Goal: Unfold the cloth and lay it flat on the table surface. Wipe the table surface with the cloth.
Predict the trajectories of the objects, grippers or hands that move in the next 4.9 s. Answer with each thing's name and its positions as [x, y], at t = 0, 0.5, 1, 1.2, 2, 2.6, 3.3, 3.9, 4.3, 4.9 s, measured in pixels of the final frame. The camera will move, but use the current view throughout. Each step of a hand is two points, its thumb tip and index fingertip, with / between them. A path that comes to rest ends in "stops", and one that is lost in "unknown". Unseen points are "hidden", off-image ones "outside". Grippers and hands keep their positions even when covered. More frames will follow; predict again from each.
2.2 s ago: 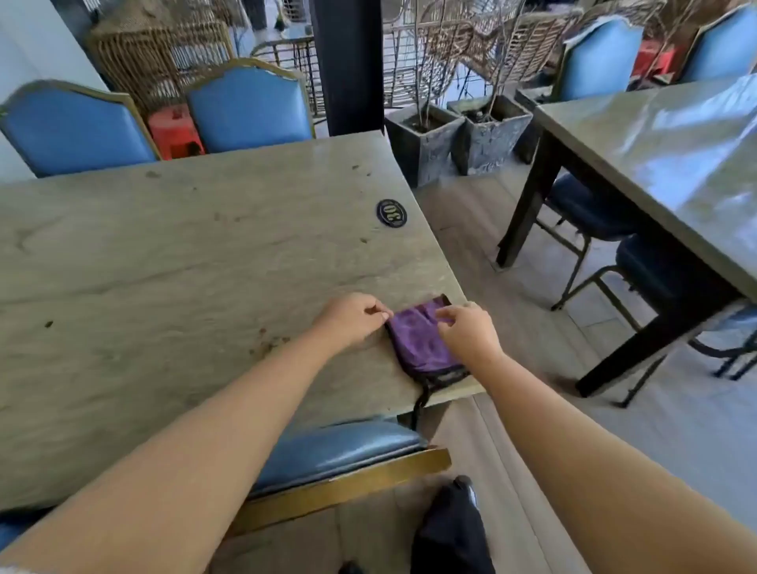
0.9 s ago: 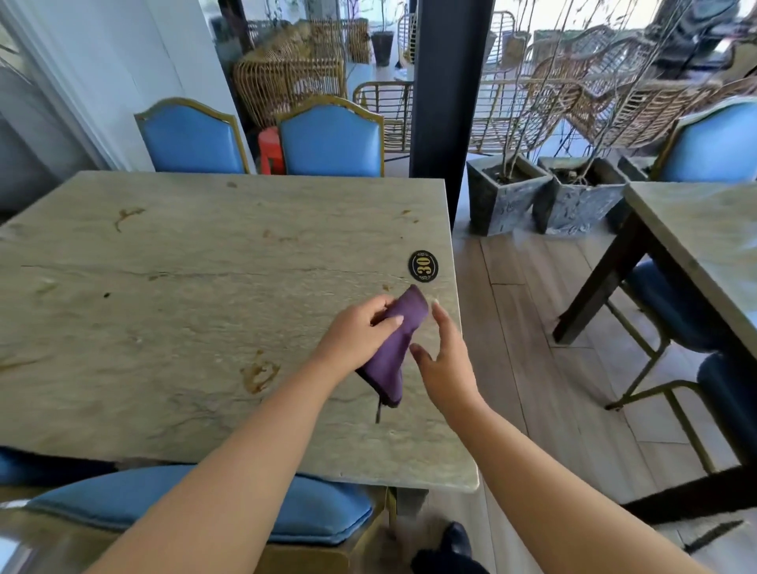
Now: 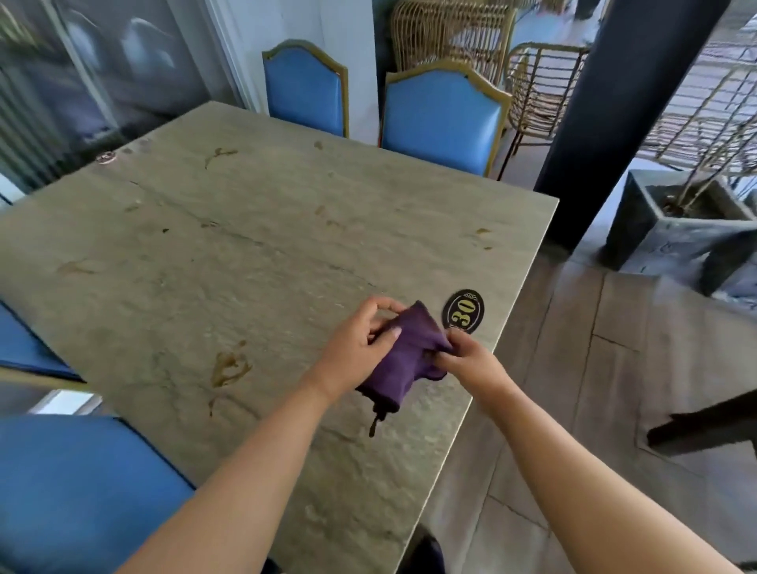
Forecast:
purple cloth with black trim: [403, 355] [414, 369] [415, 317] [358, 376] [379, 365] [395, 453] [396, 379] [383, 307] [363, 300] [420, 284]
left hand: [396, 330]/[402, 312] [374, 360]/[376, 338] [325, 394]/[320, 364] [317, 387]/[308, 361] [273, 435]/[276, 406] [306, 452]/[279, 412] [347, 340]/[337, 324] [342, 320]/[317, 309] [341, 316]/[316, 304] [396, 277]/[373, 270]
right hand: [424, 358]/[426, 347] [436, 349]/[440, 326] [391, 322]/[401, 295] [341, 402]/[329, 368] [357, 378]/[355, 341] [366, 471]/[380, 417] [379, 399]/[363, 368] [380, 325]/[356, 307] [347, 318]/[333, 296] [415, 300]/[394, 279]

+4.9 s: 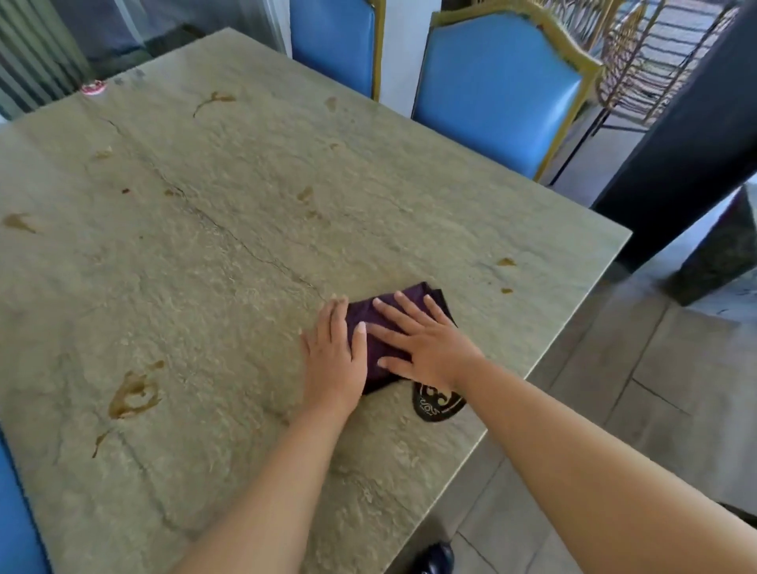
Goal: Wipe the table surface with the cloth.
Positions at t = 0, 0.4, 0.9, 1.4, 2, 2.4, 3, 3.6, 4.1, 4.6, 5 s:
purple cloth with black trim: [394, 335] [473, 326] [453, 321] [434, 238] [430, 249] [435, 258] [487, 272] [512, 234] [571, 245] [576, 218] [549, 201]
left hand: [360, 324]/[342, 299] [387, 335]/[361, 301] [387, 337]/[363, 306] [378, 298]/[351, 266] [380, 292]/[350, 265] [471, 229]/[427, 221] [522, 252]/[486, 233] [544, 225]/[521, 203] [604, 254]/[593, 224] [605, 207]/[590, 187] [471, 217]/[431, 209]
right hand: [378, 361]/[365, 318] [442, 337]/[447, 298] [425, 334]/[421, 295] [407, 250]/[409, 221] [415, 263]/[400, 238] [520, 264]/[493, 254] [566, 214]/[542, 207] [605, 177]/[573, 201] [619, 177]/[579, 205] [611, 190]/[593, 189] [525, 203]/[516, 179]

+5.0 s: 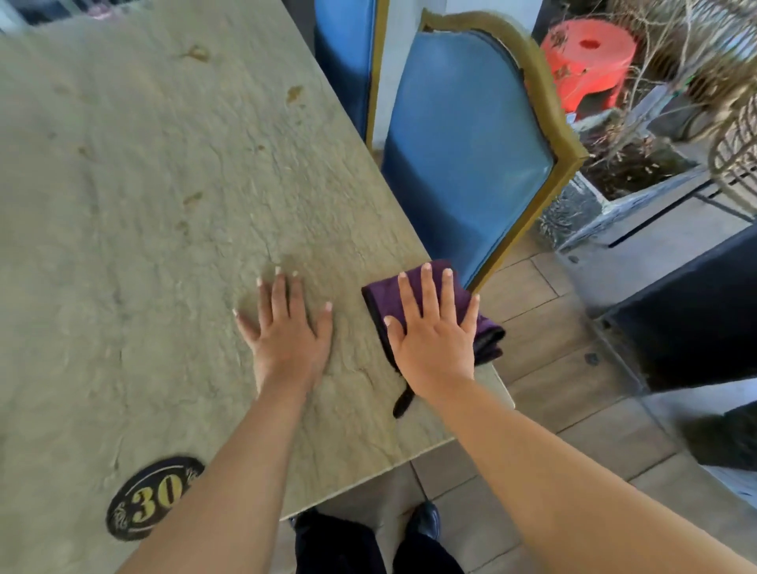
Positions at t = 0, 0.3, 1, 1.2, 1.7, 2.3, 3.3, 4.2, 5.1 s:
purple cloth with black trim: [431, 320] [347, 273] [223, 336] [249, 253] [195, 265] [233, 293] [328, 212] [208, 145] [384, 295]
left hand: [323, 303]/[290, 273] [306, 296]/[278, 266] [128, 284]/[153, 269] [120, 284]/[132, 265] [79, 284]/[78, 269] [116, 288]/[106, 260] [238, 211]/[217, 190] [212, 202]/[168, 192] [317, 238]/[294, 209]
right hand: [393, 312]/[408, 273] [311, 281]/[313, 244] [199, 369]/[177, 335] [222, 271]/[218, 235] [180, 295]/[158, 266] [222, 327]/[195, 295] [307, 239]/[292, 210] [177, 164]/[165, 147] [377, 339]/[343, 310]

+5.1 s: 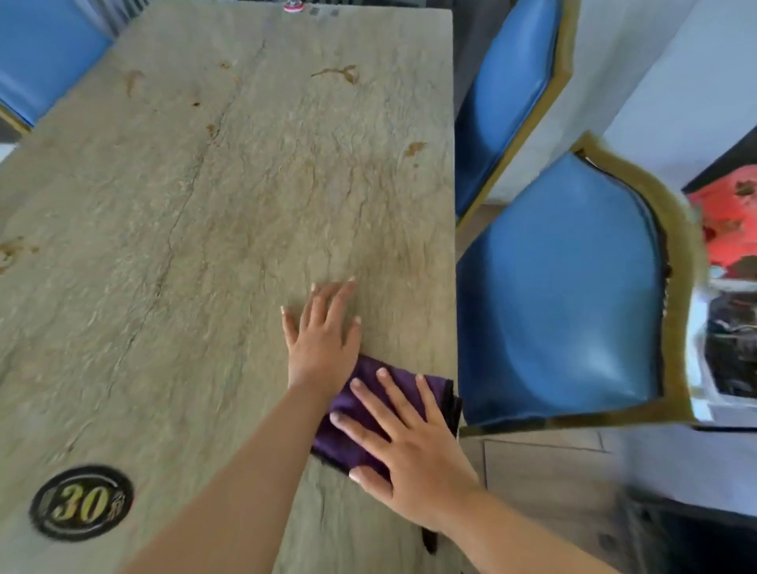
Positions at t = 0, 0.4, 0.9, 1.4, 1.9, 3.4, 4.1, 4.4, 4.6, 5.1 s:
purple cloth with black trim: [386, 423] [411, 353] [410, 269] [386, 213] [390, 186] [413, 173] [414, 123] [374, 79] [338, 85] [338, 83]
left hand: [354, 318]/[347, 278] [348, 333]/[350, 306] [329, 270]/[318, 252] [347, 251]/[319, 229] [353, 238]/[317, 231] [361, 183]/[326, 186] [382, 144]/[354, 150] [376, 140]/[345, 136] [376, 139]/[342, 135] [372, 141]/[334, 146]
right hand: [352, 470]/[337, 415] [377, 374]/[375, 326] [389, 285]/[370, 255] [367, 236]/[345, 209] [381, 213]/[353, 190] [425, 203]/[390, 191] [413, 146]/[384, 129] [361, 96]/[346, 79] [323, 102]/[307, 88] [333, 100]/[311, 91]

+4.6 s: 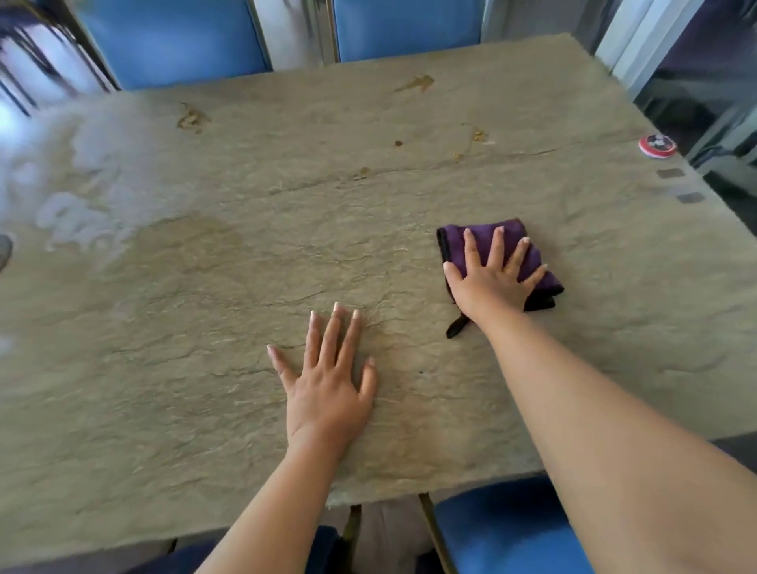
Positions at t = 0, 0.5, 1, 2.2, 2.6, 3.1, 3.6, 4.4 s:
purple cloth with black trim: [497, 267] [491, 267] [447, 377] [617, 392] [540, 264] [579, 322] [615, 260] [631, 258]
left hand: [371, 357]/[351, 310] [358, 353]/[328, 307] [444, 362]/[416, 310] [670, 433]/[666, 371] [595, 253]/[554, 224] [616, 346]/[606, 295] [653, 278]/[644, 234] [679, 272]/[661, 232]
right hand: [445, 262]/[467, 233] [448, 274]/[461, 240] [502, 355]/[490, 310] [681, 314]/[657, 289] [711, 297]/[676, 270] [712, 304]/[691, 277] [727, 277]/[718, 250] outside

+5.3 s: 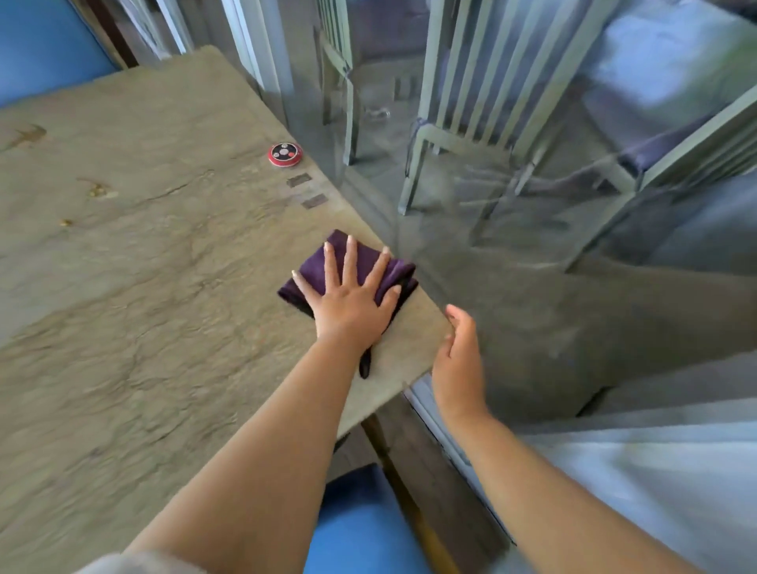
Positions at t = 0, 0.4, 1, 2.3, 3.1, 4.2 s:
purple cloth with black trim: [348, 284] [336, 389] [385, 368] outside outside outside
left hand: [399, 286]/[387, 250] [362, 421]/[384, 376] [331, 376]/[338, 330] outside outside outside
right hand: [451, 336]/[450, 304] [449, 336]/[444, 311] [393, 367]/[392, 327] outside outside outside

